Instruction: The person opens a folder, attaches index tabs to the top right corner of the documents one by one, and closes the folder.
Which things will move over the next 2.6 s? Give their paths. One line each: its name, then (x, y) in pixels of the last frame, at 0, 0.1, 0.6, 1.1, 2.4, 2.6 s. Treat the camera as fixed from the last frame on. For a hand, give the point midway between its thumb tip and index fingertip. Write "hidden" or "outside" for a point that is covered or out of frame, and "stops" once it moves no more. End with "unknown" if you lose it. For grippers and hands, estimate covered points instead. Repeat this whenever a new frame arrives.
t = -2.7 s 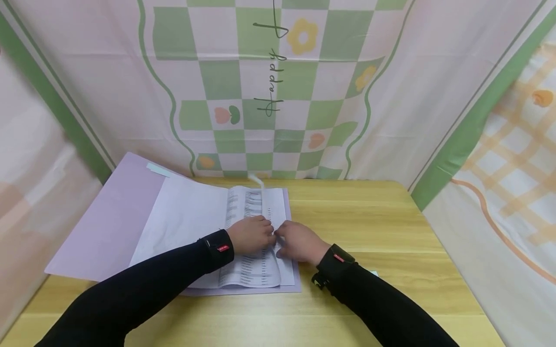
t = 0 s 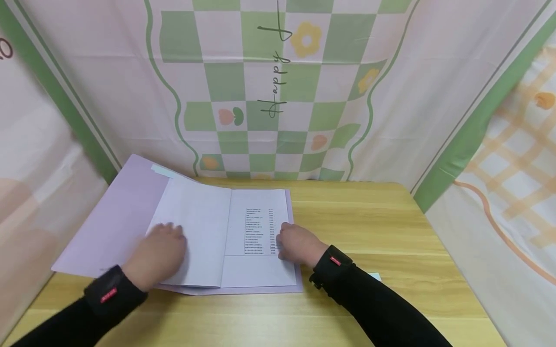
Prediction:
right hand: (290, 252) (290, 253) (289, 251) (235, 266) (235, 248) (234, 238)

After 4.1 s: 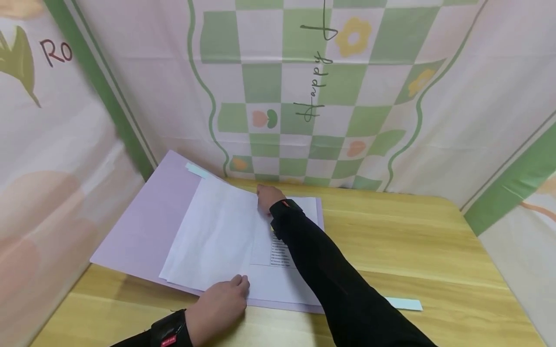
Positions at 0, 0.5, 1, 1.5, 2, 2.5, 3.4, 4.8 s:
light blue index tab pad: (404, 304) (404, 304) (404, 304) (404, 304) (404, 307) (386, 280) (337, 277) (341, 287)
left hand: (247, 303) (250, 323) (251, 334) (252, 321) (256, 305) (284, 294) (336, 267) (334, 277)
right hand: (269, 198) (270, 191) (276, 207) (385, 285) (415, 312) (397, 287) (344, 278) (348, 282)

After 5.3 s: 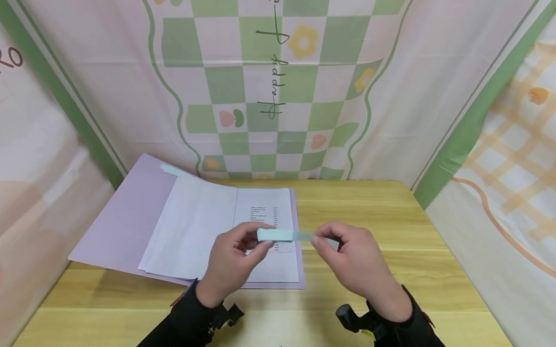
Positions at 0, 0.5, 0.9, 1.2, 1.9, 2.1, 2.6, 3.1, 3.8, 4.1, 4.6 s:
light blue index tab pad: (275, 235) (304, 261) (332, 288) (340, 289) hidden hidden hidden (367, 251) stops
single light blue index tab: (314, 238) (333, 230) (335, 232) (336, 234) (332, 233) (331, 232) (330, 230) (331, 227) (319, 224) (317, 219) (303, 187)
left hand: (283, 239) (305, 266) (333, 293) (337, 297) (359, 298) (363, 293) (350, 272) (315, 225) (310, 224) (306, 224) (294, 195)
right hand: (322, 243) (343, 233) (345, 235) (346, 237) (340, 236) (339, 236) (339, 234) (340, 229) (328, 228) (319, 229) (309, 196)

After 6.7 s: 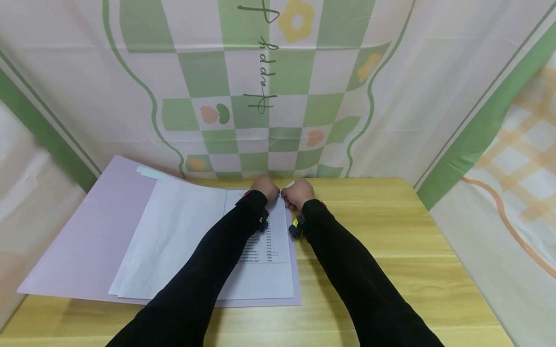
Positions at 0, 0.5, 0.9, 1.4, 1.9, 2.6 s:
right hand: (295, 198) (293, 196) (295, 195) (295, 194) (296, 195) (306, 203)

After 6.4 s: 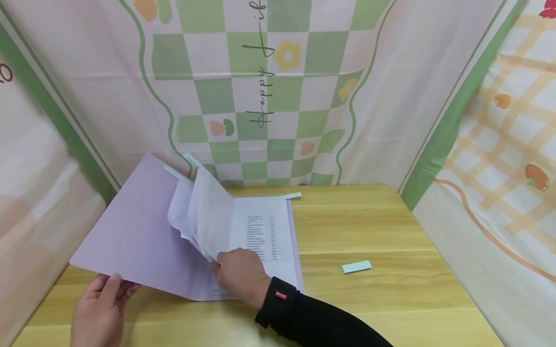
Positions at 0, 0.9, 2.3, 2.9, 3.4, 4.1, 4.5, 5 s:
purple folder: (161, 229) (178, 235) (182, 236) (183, 235) (203, 237) (219, 233) (241, 232) (257, 244)
printed paper sheets: (215, 222) (237, 237) (254, 243) (253, 242) (258, 240) (258, 240) (258, 240) hidden
left hand: (129, 273) (131, 279) (134, 276) (137, 275) (165, 262) (214, 266) (227, 272) (244, 290)
right hand: (227, 271) (246, 282) (283, 302) (308, 296) (311, 284) (312, 281) (320, 276) (321, 267)

